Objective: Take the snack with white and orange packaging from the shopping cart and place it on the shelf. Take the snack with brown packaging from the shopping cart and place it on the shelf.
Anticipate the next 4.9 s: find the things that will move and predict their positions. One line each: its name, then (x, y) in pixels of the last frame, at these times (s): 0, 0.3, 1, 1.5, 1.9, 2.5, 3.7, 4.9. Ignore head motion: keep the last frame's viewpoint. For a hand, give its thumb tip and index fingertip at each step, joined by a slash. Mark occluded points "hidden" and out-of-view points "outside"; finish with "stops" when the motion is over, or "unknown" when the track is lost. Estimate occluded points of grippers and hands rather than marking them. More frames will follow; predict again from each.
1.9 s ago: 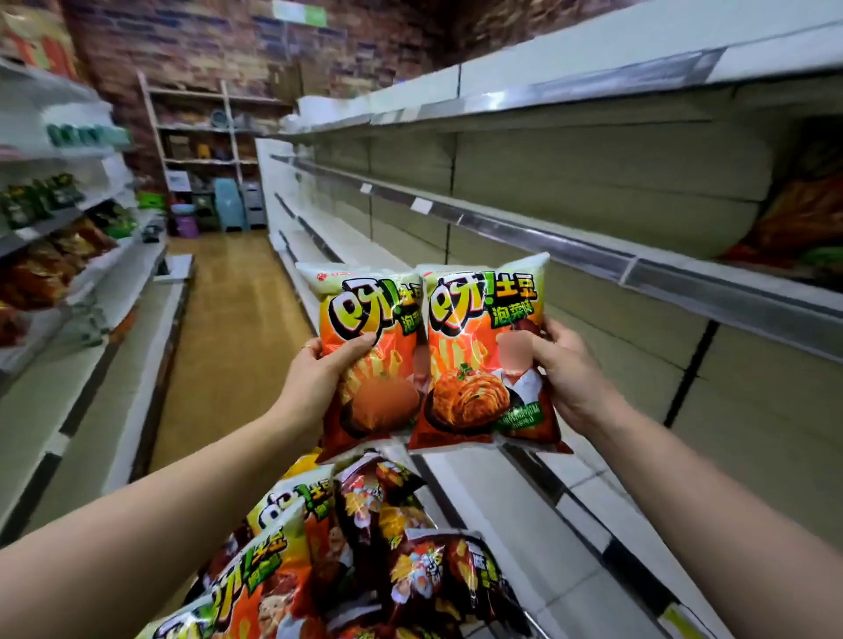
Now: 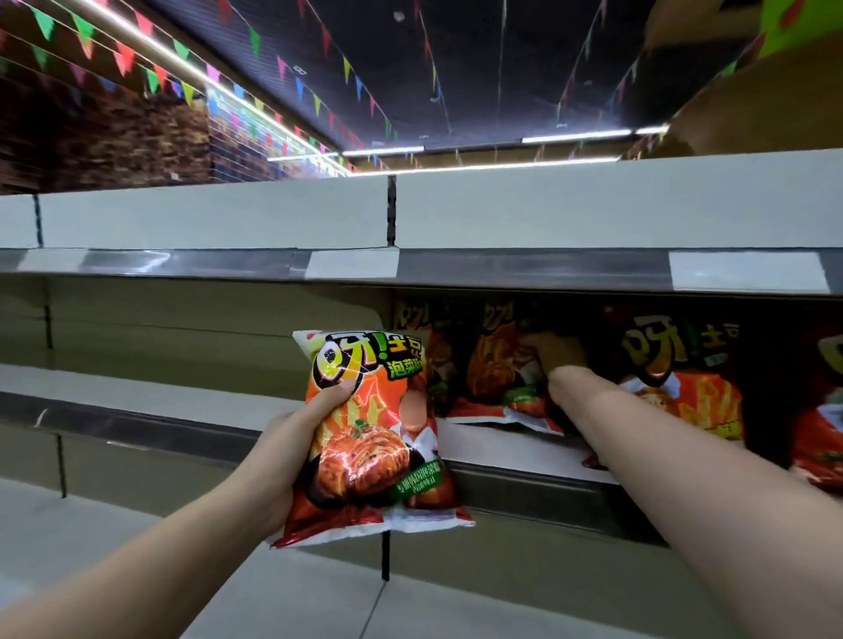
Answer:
white and orange snack bag: (373, 441) (384, 423) (412, 408) (491, 386) (519, 361) (514, 362) (521, 380) (521, 380)
white and orange snack bag: (503, 369) (505, 361) (507, 346) hidden hidden hidden hidden hidden
left hand: (364, 384)/(376, 411) (362, 371)/(378, 396) (403, 362)/(419, 389) (486, 348)/(490, 361) (515, 334)/(495, 333) (437, 368)/(411, 333) outside unknown

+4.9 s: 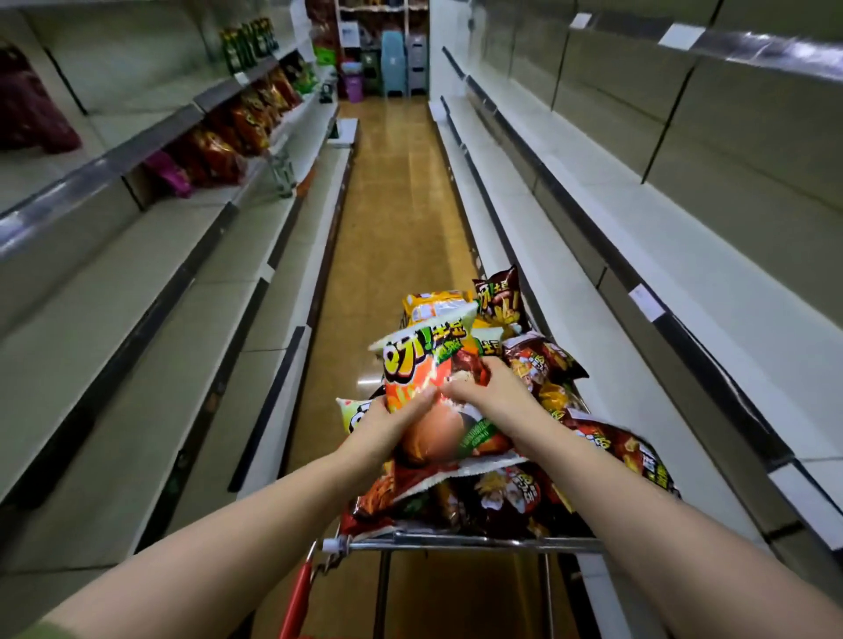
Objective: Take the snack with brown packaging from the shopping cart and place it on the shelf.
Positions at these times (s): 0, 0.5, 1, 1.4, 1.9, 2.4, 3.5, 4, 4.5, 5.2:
white and orange snack bag: (435, 395) (379, 348) (390, 325) (603, 272) hidden hidden outside hidden hidden hidden
white and orange snack bag: (487, 345) (473, 374) (505, 334) (740, 306) hidden hidden hidden hidden hidden hidden
white and orange snack bag: (369, 455) (369, 455) (369, 455) (369, 455) hidden hidden hidden hidden hidden (403, 434)
left hand: (436, 392)/(425, 395) (399, 360)/(363, 351) (404, 342)/(368, 320) (565, 277)/(492, 233) outside unknown
right hand: (434, 381)/(453, 368) (444, 379)/(509, 368) (483, 335)/(521, 322) (723, 287)/(793, 245) unknown

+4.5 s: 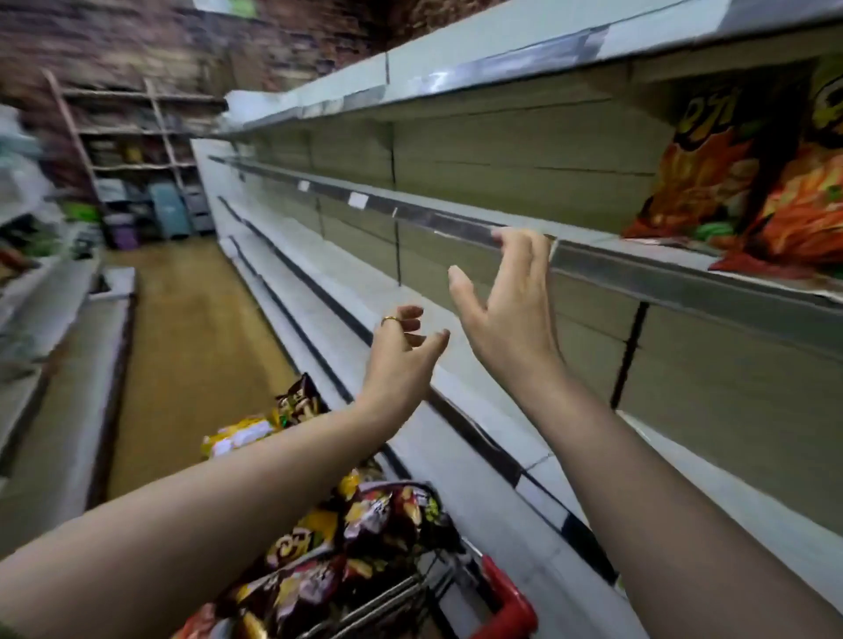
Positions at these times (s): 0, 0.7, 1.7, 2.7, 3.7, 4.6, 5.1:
white and orange snack bag: hidden outside (120, 533) (658, 214) (679, 173) (700, 169) (700, 169)
left hand: (444, 324)/(423, 305) (137, 591)/(80, 614) (157, 528)/(120, 523) (648, 189)/(639, 184) (686, 191)/(682, 131) (749, 198)/(739, 124) (562, 351)/(546, 272)
right hand: (457, 266)/(492, 233) (229, 438)/(253, 423) (156, 542)/(196, 491) (660, 174)/(684, 211) (761, 257)/outside (801, 196)/outside (555, 293)/(569, 256)

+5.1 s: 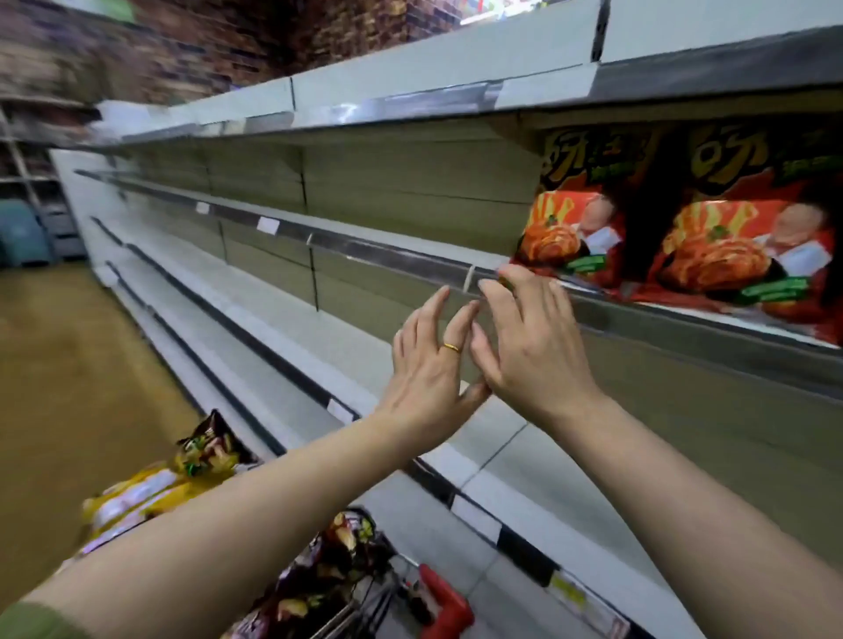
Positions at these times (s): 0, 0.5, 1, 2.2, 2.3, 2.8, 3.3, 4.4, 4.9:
shopping cart with red handle: (283, 580) (283, 580) (283, 580) (208, 606) (199, 571) (176, 485) (176, 475) stops
brown snack bag: outside outside outside outside outside outside (145, 394) (165, 412) (87, 316)
brown snack bag: (345, 543) (345, 543) (345, 543) (345, 543) (345, 543) (345, 543) (237, 407) (231, 417) (224, 356)
left hand: (483, 377)/(463, 303) (215, 534)/(169, 472) (193, 602)/(158, 549) outside outside (201, 527)/(185, 524) (183, 443)/(173, 445) (187, 473)/(184, 448) (138, 378)/(143, 399)
right hand: (473, 323)/(482, 288) (225, 469)/(239, 426) (195, 556)/(208, 518) outside (259, 634)/(267, 611) (221, 521)/(232, 510) (201, 428)/(202, 421) (246, 424)/(237, 390) (228, 354)/(233, 341)

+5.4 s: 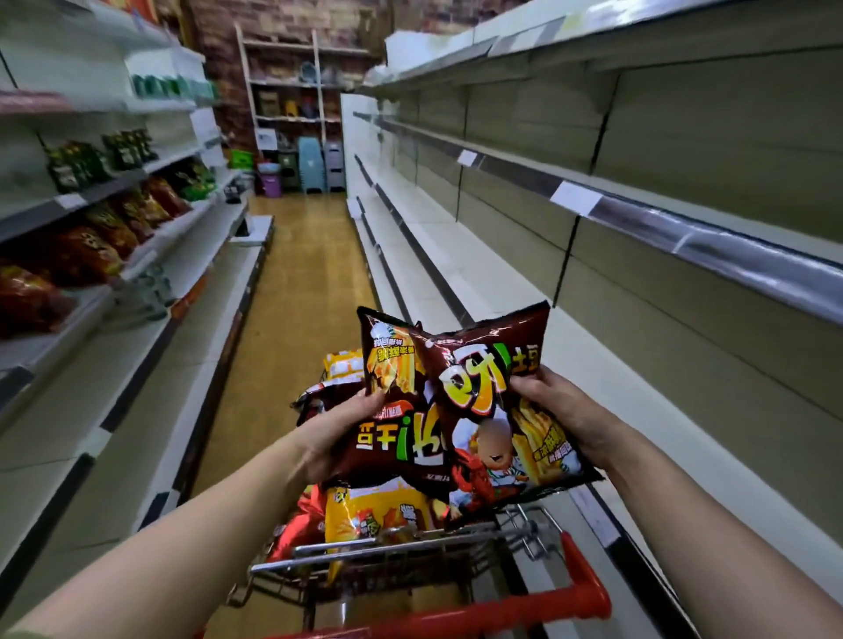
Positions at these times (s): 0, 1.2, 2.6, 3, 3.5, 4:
brown snack bag: (393, 408) outside outside outside outside outside
brown snack bag: (498, 415) outside outside outside outside hidden
left hand: (396, 402)/(411, 401) outside outside outside outside outside

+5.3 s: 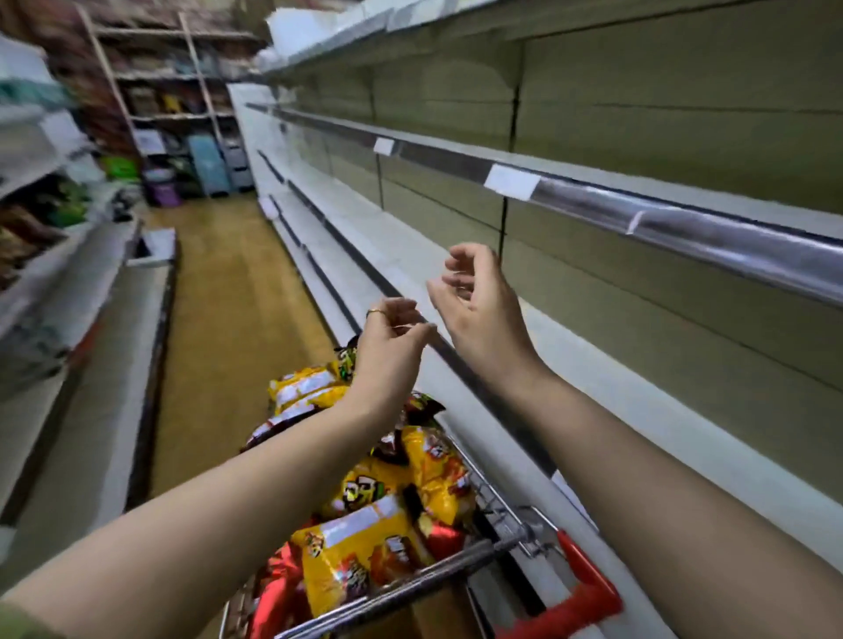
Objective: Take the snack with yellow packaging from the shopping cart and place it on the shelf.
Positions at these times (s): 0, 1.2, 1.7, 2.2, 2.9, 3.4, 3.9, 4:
brown snack bag: hidden (346, 392) (336, 369) (207, 399) (174, 415) (254, 368) (322, 349) (334, 352)
brown snack bag: (279, 428) (268, 427) (254, 429) (257, 455) (256, 425) (270, 354) (387, 384) (407, 396)
left hand: (429, 325)/(415, 306) (314, 427)/(294, 401) (320, 410)/(313, 365) (210, 407)/(192, 410) (185, 423)/(154, 426) (268, 380)/(239, 380) (371, 362)/(336, 371) (389, 364)/(348, 367)
right hand: (426, 278)/(441, 251) (359, 415)/(350, 364) (350, 354)/(319, 342) (279, 474)/(278, 432) (307, 449)/(297, 400) (324, 321)/(333, 334) (412, 320)/(472, 266) (423, 321)/(471, 227)

